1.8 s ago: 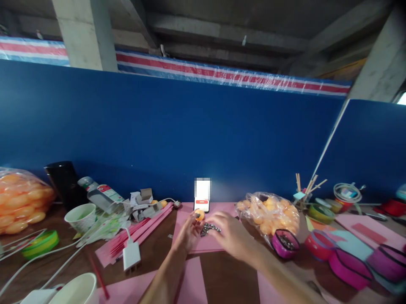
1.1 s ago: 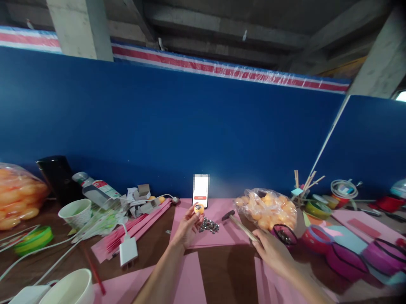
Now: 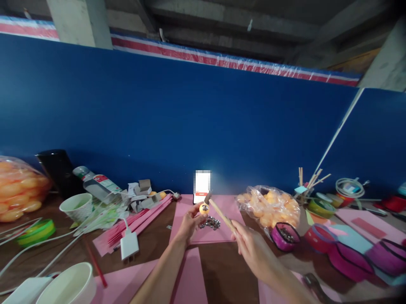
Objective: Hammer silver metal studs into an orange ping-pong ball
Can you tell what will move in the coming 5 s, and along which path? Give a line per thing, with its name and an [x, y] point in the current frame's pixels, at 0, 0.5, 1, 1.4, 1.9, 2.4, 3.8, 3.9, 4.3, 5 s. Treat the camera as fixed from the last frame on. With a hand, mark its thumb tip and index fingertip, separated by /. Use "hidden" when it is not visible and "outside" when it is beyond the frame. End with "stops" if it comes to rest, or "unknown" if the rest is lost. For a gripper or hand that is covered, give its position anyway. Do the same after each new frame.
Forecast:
small hammer with light wooden handle: [233, 230] [233, 230] [231, 229] [230, 231] [232, 228] [232, 231] [231, 232] [232, 232] [232, 233] [251, 227]
right hand: [237, 233]/[229, 232] [236, 234]/[229, 232] [234, 233]/[228, 233] [232, 232]/[227, 236] [234, 231]/[226, 228] [234, 233]/[227, 230] [235, 235]/[229, 240] [235, 236]/[229, 240] [236, 236]/[229, 236] [258, 234]/[253, 229]

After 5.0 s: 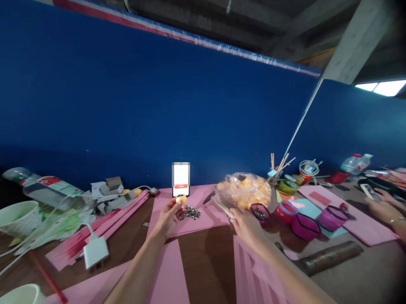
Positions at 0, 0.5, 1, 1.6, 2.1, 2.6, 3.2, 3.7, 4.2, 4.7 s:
small hammer with light wooden handle: [228, 213] [231, 217] [237, 222] stops
right hand: [235, 218]/[231, 214] [235, 220]/[232, 217] [200, 217]/[201, 216] [203, 216]/[201, 218] [188, 198]/[188, 199] [190, 200]/[189, 202] [190, 201]/[189, 204] stops

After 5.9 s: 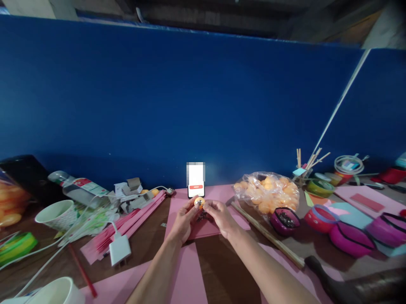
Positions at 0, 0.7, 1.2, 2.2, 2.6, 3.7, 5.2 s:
right hand: [205, 204]/[203, 208] [205, 204]/[203, 209] [205, 204]/[205, 207] [205, 205]/[205, 207] [206, 204]/[208, 204] [206, 202]/[203, 200] [134, 289]/[121, 274]

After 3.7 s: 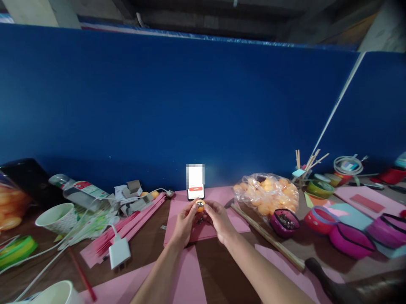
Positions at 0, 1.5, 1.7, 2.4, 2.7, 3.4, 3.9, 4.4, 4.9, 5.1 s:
small hammer with light wooden handle: [259, 231] [259, 231] [259, 231] [259, 231] [251, 228] [220, 246] [211, 246] [210, 247] [213, 250] [216, 246]
right hand: [206, 204]/[202, 202] [134, 293]/[120, 277] [156, 287]/[143, 268] [257, 227]/[248, 221] [256, 224]/[245, 214] [233, 232]/[225, 224] stops

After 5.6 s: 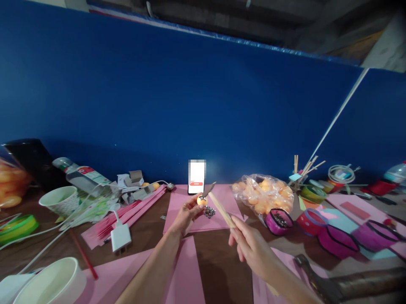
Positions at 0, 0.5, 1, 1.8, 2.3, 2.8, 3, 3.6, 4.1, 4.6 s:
orange ping-pong ball with studs: [202, 201] [201, 201] [202, 202] [202, 200] [201, 199] [201, 200] [201, 200] [202, 201] [200, 199] [191, 191]
small hammer with light wooden handle: [232, 224] [230, 224] [231, 225] [230, 223] [231, 222] [235, 219] [240, 218] [237, 219] [238, 218] [240, 223]
left hand: [203, 205]/[201, 193] [202, 203]/[203, 199] [205, 207]/[204, 194] [203, 205]/[203, 194] [202, 202]/[204, 199] [200, 200]/[204, 199] [200, 200]/[203, 199] [203, 205]/[202, 193] [200, 201]/[201, 195] [189, 192]/[192, 188]
right hand: [233, 228]/[225, 217] [233, 226]/[225, 217] [233, 226]/[225, 217] [231, 226]/[224, 217] [232, 226]/[224, 215] [237, 222]/[232, 212] [242, 222]/[237, 210] [242, 222]/[237, 214] [243, 222]/[236, 212] outside/[174, 296]

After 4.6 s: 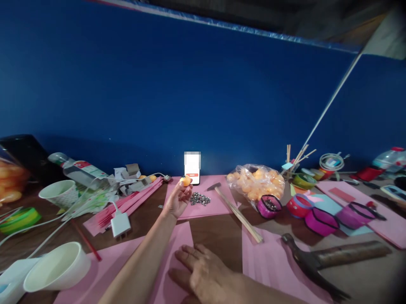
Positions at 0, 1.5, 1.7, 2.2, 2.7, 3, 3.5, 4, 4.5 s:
orange ping-pong ball with studs: [186, 182] [173, 217] [175, 218] [181, 221] [180, 218] [173, 216] [177, 217] [179, 219] [183, 222]
left hand: [183, 182]/[186, 179] [172, 220]/[177, 215] [173, 221]/[176, 214] [179, 223]/[179, 215] [177, 219]/[177, 211] [173, 218]/[174, 208] [177, 219]/[179, 210] unknown
right hand: outside/[170, 271] outside/[172, 278] outside/[174, 281] unknown

